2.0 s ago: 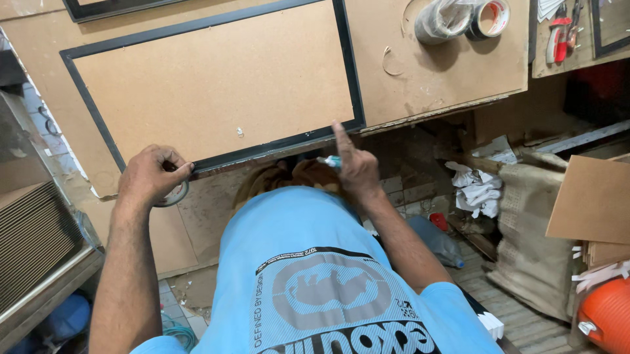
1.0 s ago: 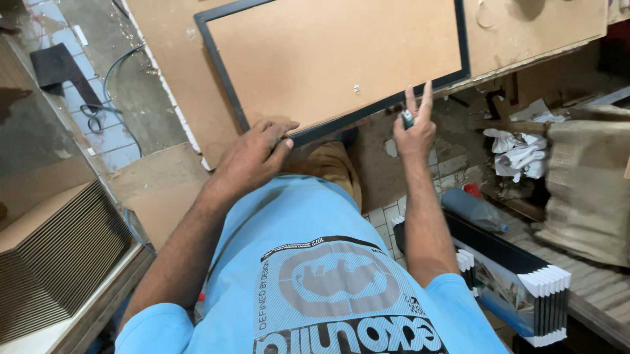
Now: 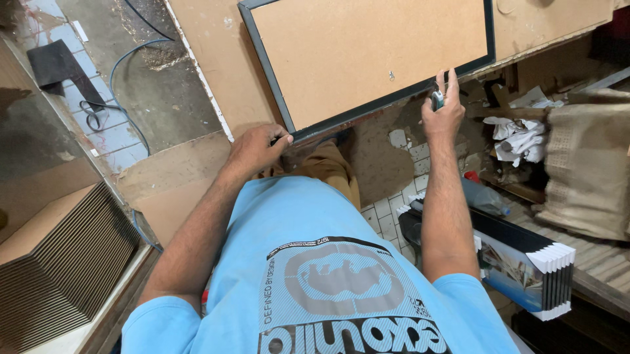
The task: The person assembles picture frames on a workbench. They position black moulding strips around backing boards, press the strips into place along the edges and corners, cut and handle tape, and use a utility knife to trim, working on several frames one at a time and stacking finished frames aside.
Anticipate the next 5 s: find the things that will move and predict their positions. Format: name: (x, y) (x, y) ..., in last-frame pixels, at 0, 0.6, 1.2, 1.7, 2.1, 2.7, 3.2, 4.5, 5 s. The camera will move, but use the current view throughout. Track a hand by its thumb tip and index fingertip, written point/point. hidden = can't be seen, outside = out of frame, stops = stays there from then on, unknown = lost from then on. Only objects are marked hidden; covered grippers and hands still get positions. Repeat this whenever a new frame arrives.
black tape roll: (275, 142) (265, 141) (261, 143) (258, 143) (251, 143) (252, 129) (296, 97) (220, 35) (225, 36)
teal and red utility knife: (437, 100) (313, 165) (300, 147) (295, 161) (284, 126) (290, 120) (348, 80) outside outside
left hand: (288, 139)/(284, 142) (281, 141)/(275, 144) (278, 140)/(272, 142) (275, 139)/(268, 143) (266, 140)/(257, 143) (268, 126)/(263, 123) (318, 92)/(311, 94) (243, 25)/(229, 26) (250, 14)/(236, 15)
right hand: (430, 96)/(457, 63) (316, 144)/(314, 121) (296, 149)/(302, 150) (294, 167)/(304, 171) (269, 137)/(289, 125) (275, 122)/(277, 126) (322, 84)/(323, 90) outside outside

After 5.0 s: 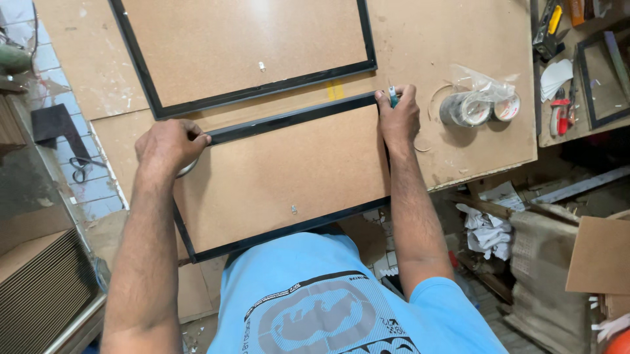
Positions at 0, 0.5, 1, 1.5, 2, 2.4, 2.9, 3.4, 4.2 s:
black tape roll: (185, 157) (194, 149) (155, 138) (132, 146) (134, 144) (131, 155) (127, 159) (125, 160) (128, 146)
teal and red utility knife: (394, 98) (390, 93) (348, 101) (345, 102) (344, 103) (319, 112) (163, 154) (271, 124) (164, 172)
left hand: (210, 141)/(200, 138) (208, 129)/(204, 129) (174, 116)/(183, 108) (151, 147)/(151, 147) (150, 144)/(149, 149) (154, 145)/(148, 152) (151, 148)/(148, 152) (147, 146)/(146, 149) (146, 139)/(146, 144)
right hand: (378, 92)/(394, 93) (375, 84)/(394, 95) (322, 93)/(341, 107) (321, 93)/(338, 108) (322, 95)/(336, 110) (305, 101)/(318, 117) (145, 147)/(166, 149) (251, 119)/(269, 114) (162, 176)/(175, 171)

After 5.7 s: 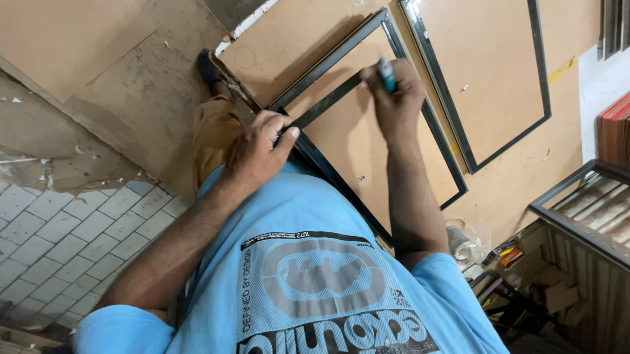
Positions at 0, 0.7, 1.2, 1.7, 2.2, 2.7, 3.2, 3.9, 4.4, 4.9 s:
black tape roll: (277, 137) (256, 130) (251, 128) (249, 124) (248, 122) (247, 125) (246, 124) (231, 94) (268, 105) (321, 95)
teal and red utility knife: (388, 78) (404, 21) (413, 13) (407, 13) (290, 112) (297, 127) (290, 132) (342, 167) (392, 236) (430, 257)
black picture frame with brown backing: (366, 138) (366, 138) (366, 138) (366, 138) (366, 138) (366, 138) (366, 138) (366, 138) (373, 154) (406, 173)
left hand: (295, 131)/(290, 123) (275, 119)/(266, 121) (272, 117)/(264, 119) (268, 112)/(261, 118) (272, 112)/(263, 113) (269, 112)/(265, 114) (268, 113)/(264, 113) (250, 102)/(237, 89) (281, 117)/(275, 93) (340, 108)/(330, 75)
right hand: (362, 71)/(371, 80) (381, 10)/(395, 21) (378, 8)/(400, 10) (377, 8)/(395, 18) (285, 116)/(295, 106) (287, 135)/(303, 136) (285, 146)/(298, 139) (342, 170)/(350, 170) (395, 243)/(396, 247) (447, 268)/(445, 259)

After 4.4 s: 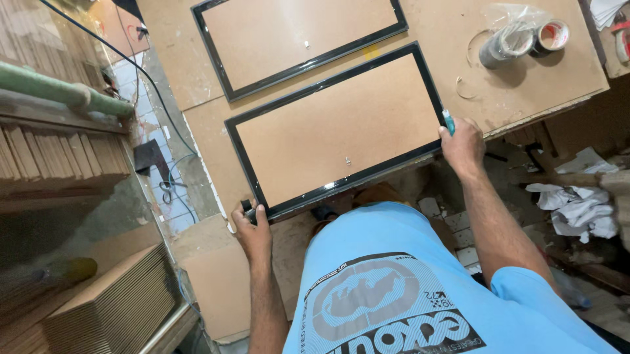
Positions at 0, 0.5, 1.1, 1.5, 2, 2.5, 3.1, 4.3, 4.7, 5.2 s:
black tape roll: (249, 212) (220, 191) (222, 62) (228, 64) (224, 76) (268, 175) (266, 217) (262, 224) stops
teal and red utility knife: (449, 123) (481, 88) outside (402, 17) (408, 17) (318, 140) (332, 152) stops
black picture frame with brown backing: (337, 131) (339, 121) (295, 14) (296, 18) (297, 8) (285, 22) stops
left hand: (259, 207)/(246, 204) (236, 178)/(213, 181) (241, 57)/(213, 42) (245, 75)/(225, 48) (240, 65)/(217, 63) (270, 164)/(267, 163) (265, 205)/(260, 202) (257, 209)/(264, 211) stops
right hand: (440, 130)/(449, 128) (473, 85)/(468, 81) outside (400, 21)/(414, 4) (399, 20)/(406, 5) (316, 149)/(300, 127) (264, 202)/(265, 197) (200, 130)/(206, 128) (198, 132)/(197, 119) (236, 165)/(222, 118)

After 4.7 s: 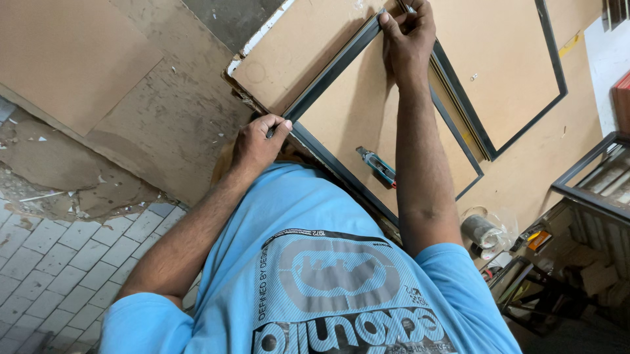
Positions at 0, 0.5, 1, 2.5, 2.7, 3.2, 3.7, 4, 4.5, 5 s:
black tape roll: (271, 131) (271, 129) (268, 130) (261, 129) (257, 127) (276, 132) (348, 189) (382, 230) (332, 174) (329, 174)
teal and red utility knife: (378, 167) (378, 167) (370, 158) (310, 141) (320, 126) (309, 100) (391, 198) (407, 245) (403, 260) (410, 249)
left hand: (292, 120)/(286, 122) (292, 120)/(286, 120) (289, 118)/(280, 122) (278, 115)/(274, 119) (273, 112)/(269, 118) (286, 125)/(281, 120) (362, 196)/(359, 188) (392, 240)/(392, 230) (340, 189)/(332, 180) (344, 175)/(337, 171)
right hand: outside (334, 64)/(402, 30) (348, 160)/(376, 131) (305, 149)/(316, 144) (301, 137)/(324, 134) (285, 114)/(308, 110) (379, 199)/(378, 186) (401, 236)/(400, 239) (406, 250)/(407, 253) (413, 242)/(414, 246)

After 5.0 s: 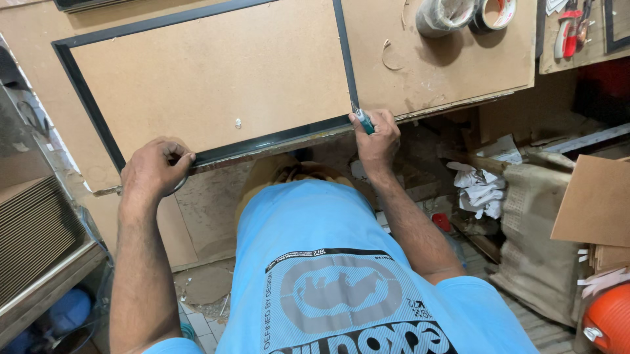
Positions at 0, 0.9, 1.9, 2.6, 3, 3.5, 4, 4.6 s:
black tape roll: (175, 172) (179, 174) (51, 190) (74, 183) (72, 183) (78, 181) (80, 181) (70, 180)
teal and red utility knife: (365, 123) (344, 152) (281, 154) (265, 157) (155, 197) (107, 213) (109, 194) (118, 173)
left hand: (191, 157)/(187, 160) (197, 156)/(190, 155) (68, 191)/(77, 185) (88, 186)/(93, 182) (93, 186)/(96, 185) (93, 182)/(98, 182) (93, 179)/(101, 178) (87, 182)/(90, 181)
right hand: (350, 116)/(360, 117) (359, 143)/(368, 112) (274, 150)/(293, 119) (257, 152)/(274, 123) (172, 180)/(165, 164) (87, 214)/(107, 205) (103, 199)/(119, 202) (95, 180)/(127, 173)

